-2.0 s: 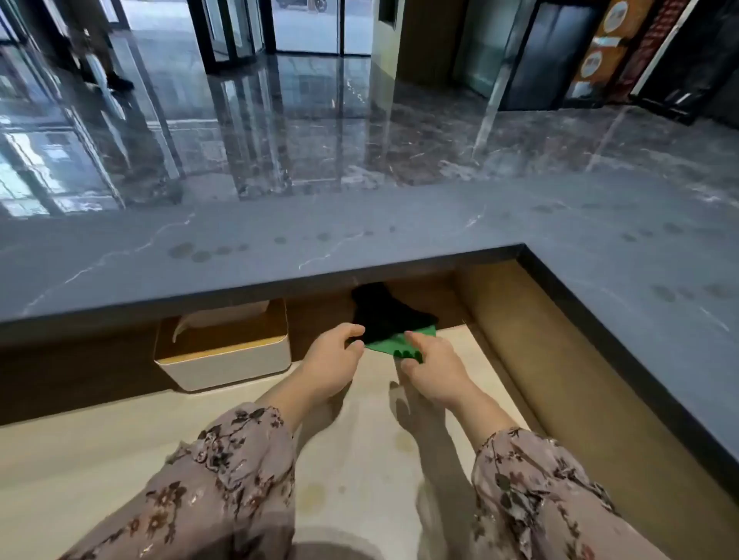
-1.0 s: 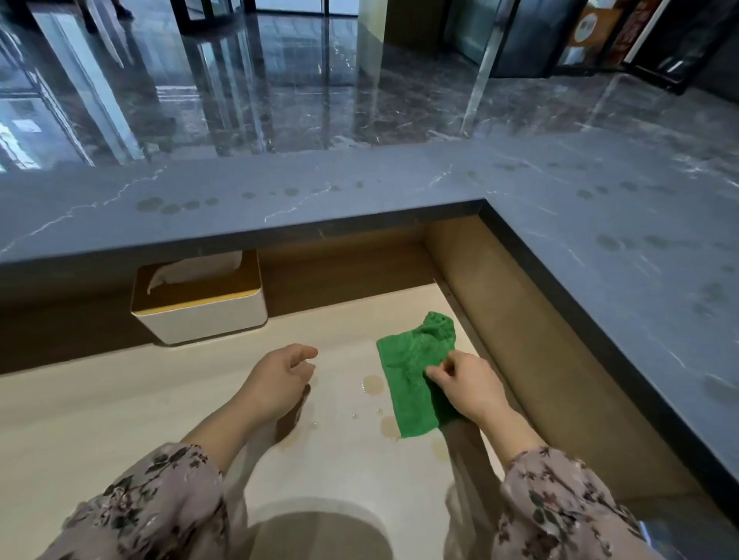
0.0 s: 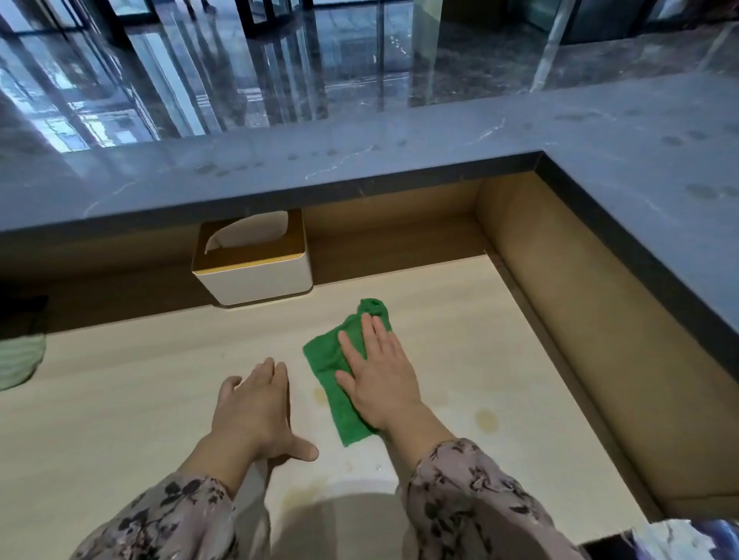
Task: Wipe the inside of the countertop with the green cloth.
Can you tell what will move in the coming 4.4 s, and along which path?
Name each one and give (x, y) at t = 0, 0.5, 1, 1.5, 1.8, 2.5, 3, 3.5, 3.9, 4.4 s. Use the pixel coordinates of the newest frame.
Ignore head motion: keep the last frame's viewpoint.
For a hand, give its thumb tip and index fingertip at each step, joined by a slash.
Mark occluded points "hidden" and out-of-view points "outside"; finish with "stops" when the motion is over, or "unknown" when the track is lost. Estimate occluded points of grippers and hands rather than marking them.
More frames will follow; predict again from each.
bright green cloth: (350, 369) (474, 330) (396, 307) (395, 270) (353, 274) (346, 320) (501, 360) (336, 408) (520, 411) (382, 459)
left hand: (323, 447)/(280, 353) (318, 455)/(282, 369) (326, 389)/(298, 309) (304, 372)/(295, 301) (307, 371)/(296, 303) (303, 373)/(291, 301) (317, 391)/(305, 356) (299, 431)/(293, 397) (314, 435)/(298, 412) (301, 431)/(297, 405)
right hand: (338, 366)/(342, 324) (461, 316)/(483, 291) (387, 306)/(386, 275) (381, 262)/(394, 243) (343, 272)/(340, 243) (322, 314)/(331, 281) (487, 353)/(505, 324) (307, 409)/(315, 363) (506, 406)/(521, 374) (355, 466)/(373, 429)

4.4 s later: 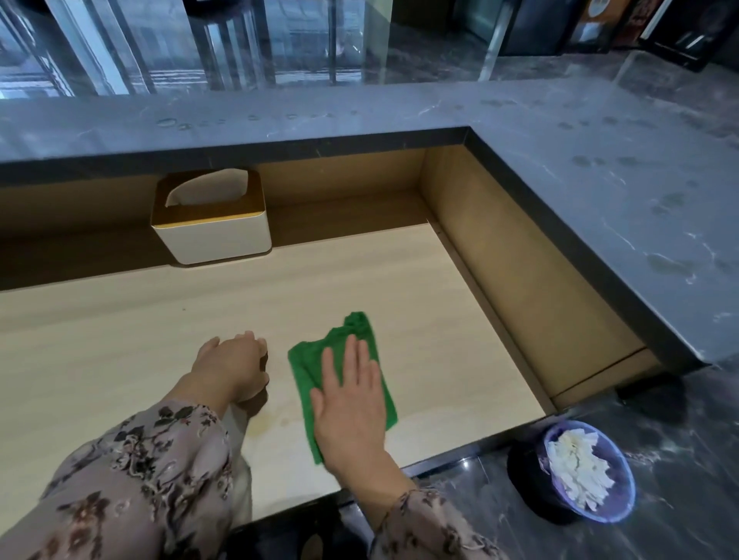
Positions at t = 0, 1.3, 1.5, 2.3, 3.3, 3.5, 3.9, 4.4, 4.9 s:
bright green cloth: (339, 384) (430, 400) (411, 409) (312, 414) (305, 356) (250, 420) (198, 330) (173, 438) (145, 331)
left hand: (265, 367)/(261, 349) (190, 384)/(197, 336) (147, 421)/(155, 373) (136, 448)/(139, 385) (157, 371)/(163, 322) (143, 381)/(148, 330) (104, 395)/(127, 350) (40, 432)/(53, 378) (67, 407)/(75, 359)
right hand: (316, 389)/(331, 364) (417, 406)/(437, 377) (388, 401)/(417, 365) (284, 423)/(303, 372) (283, 359)/(293, 319) (234, 450)/(236, 405) (189, 336)/(174, 305) (177, 465)/(139, 435) (138, 333)/(117, 310)

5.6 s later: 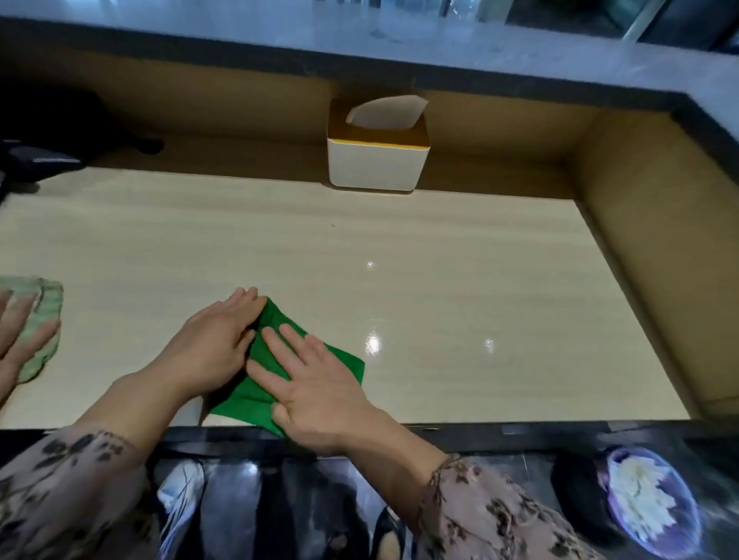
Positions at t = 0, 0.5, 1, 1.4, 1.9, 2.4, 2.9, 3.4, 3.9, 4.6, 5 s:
bright green cloth: (284, 369) (435, 369) (415, 367) (562, 354) (400, 326) (569, 279) (380, 253) (470, 226) (499, 263) (448, 251) (342, 226)
white tissue box with yellow lid: (378, 145) (378, 145) (378, 145) (378, 145) (378, 145) (378, 145) (378, 145) (378, 149) (487, 167) (531, 172) (531, 172)
left hand: (251, 325)/(263, 286) (267, 336)/(279, 299) (334, 331)/(344, 293) (388, 320)/(401, 285) (367, 314)/(380, 276) (400, 258)/(409, 231) (340, 225)/(337, 194) (343, 132)/(334, 146) (453, 148)/(442, 153) (376, 161)/(363, 148) (269, 201)/(260, 171)
right hand: (276, 398)/(250, 353) (425, 391)/(416, 333) (415, 391)/(402, 343) (543, 346)/(560, 312) (378, 330)/(375, 287) (559, 272)/(575, 248) (356, 254)/(357, 217) (472, 225)/(464, 202) (496, 254)/(494, 252) (431, 250)/(435, 234) (330, 231)/(316, 207)

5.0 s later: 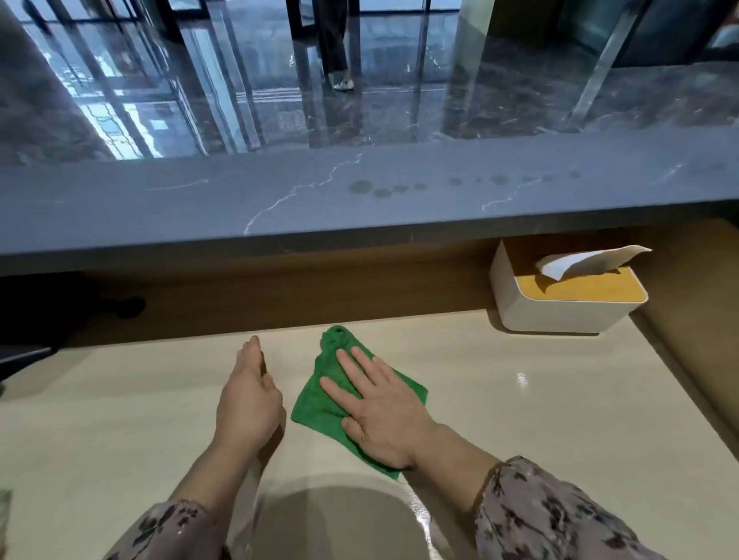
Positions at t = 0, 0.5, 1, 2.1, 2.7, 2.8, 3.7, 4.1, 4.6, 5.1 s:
bright green cloth: (353, 396) (315, 332) (433, 317) (643, 396) (615, 338) (599, 334) (442, 354) (577, 359) (461, 413) (615, 419)
white tissue box with yellow lid: (566, 289) (566, 289) (566, 289) (566, 289) (544, 280) (529, 276) (354, 305) stops
left hand: (263, 375)/(251, 335) (258, 361)/(251, 324) (297, 353)/(294, 317) (464, 345)/(455, 306) (510, 322)/(486, 277) (493, 315)/(472, 278) (332, 350)/(297, 317) (396, 391)/(358, 356) (408, 421)/(392, 365) (428, 441)/(418, 387)
right hand: (338, 412)/(320, 371) (300, 336)/(291, 308) (409, 311)/(418, 291) (636, 394)/(638, 360) (618, 342)/(593, 289) (600, 336)/(576, 283) (434, 362)/(420, 308) (568, 355)/(577, 321) (459, 423)/(451, 390) (590, 407)/(611, 371)

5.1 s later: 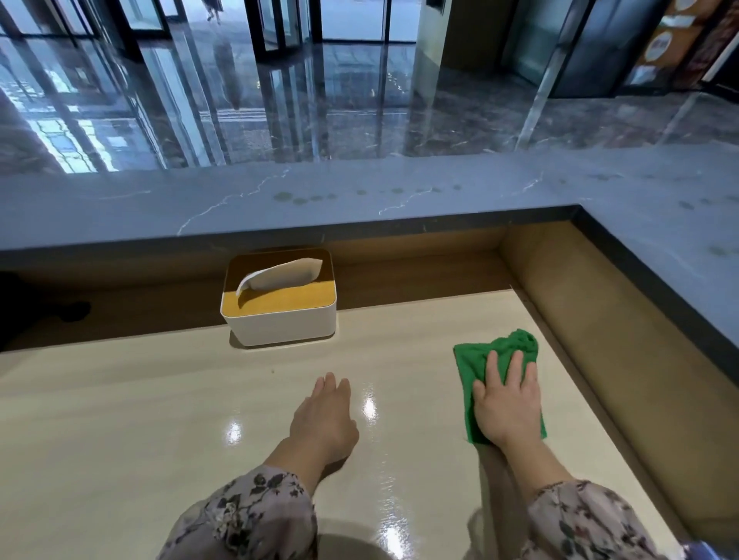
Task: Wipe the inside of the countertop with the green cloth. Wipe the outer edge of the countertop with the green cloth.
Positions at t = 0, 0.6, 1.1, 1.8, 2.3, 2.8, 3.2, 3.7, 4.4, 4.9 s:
bright green cloth: (499, 383) (394, 433) (457, 393) (331, 228) (248, 215) (334, 193) (289, 209) (391, 187) (334, 186) (385, 208)
left hand: (346, 411)/(341, 369) (310, 376)/(314, 340) (250, 309)/(251, 244) (265, 221)/(234, 186) (244, 233)/(250, 227) (249, 227)/(241, 197) (257, 229)/(249, 207) (263, 227)/(247, 205) (271, 242)/(251, 217) (341, 221)/(299, 165)
right hand: (480, 375)/(498, 346) (401, 526)/(385, 450) (466, 411)/(454, 394) (337, 210)/(331, 171) (246, 202)/(237, 174) (326, 182)/(330, 159) (258, 198)/(258, 180) (375, 174)/(380, 156) (318, 175)/(320, 157) (364, 199)/(364, 179)

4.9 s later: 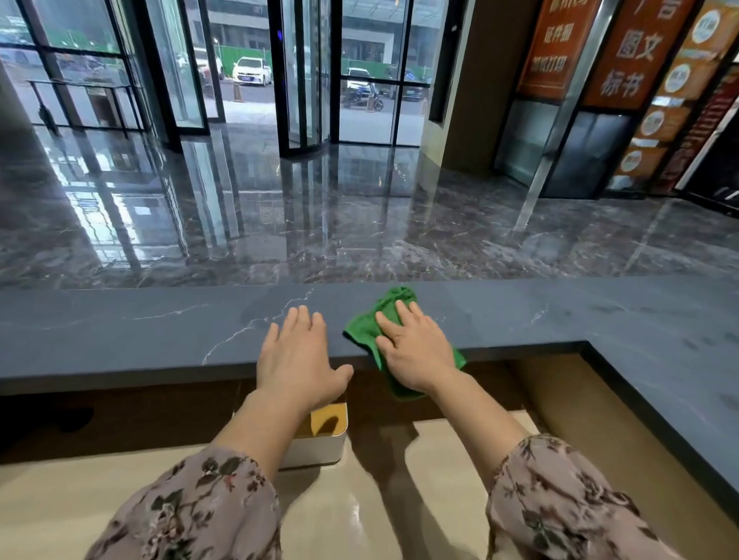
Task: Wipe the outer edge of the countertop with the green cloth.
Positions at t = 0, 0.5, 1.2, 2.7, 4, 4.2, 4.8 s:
bright green cloth: (397, 338) (445, 303) (416, 317) (559, 329) (450, 348) (437, 342) (508, 344)
left hand: (355, 357)/(319, 299) (394, 347)/(354, 307) (397, 343)/(351, 310) (398, 343)/(353, 313) (397, 345)/(353, 314) (397, 344)/(351, 313) (346, 350)/(334, 308)
right hand: (378, 331)/(377, 307) (437, 293)/(433, 275) (409, 311)/(400, 291) (549, 315)/(557, 300) (445, 378)/(440, 331) (446, 375)/(432, 334) (491, 361)/(498, 319)

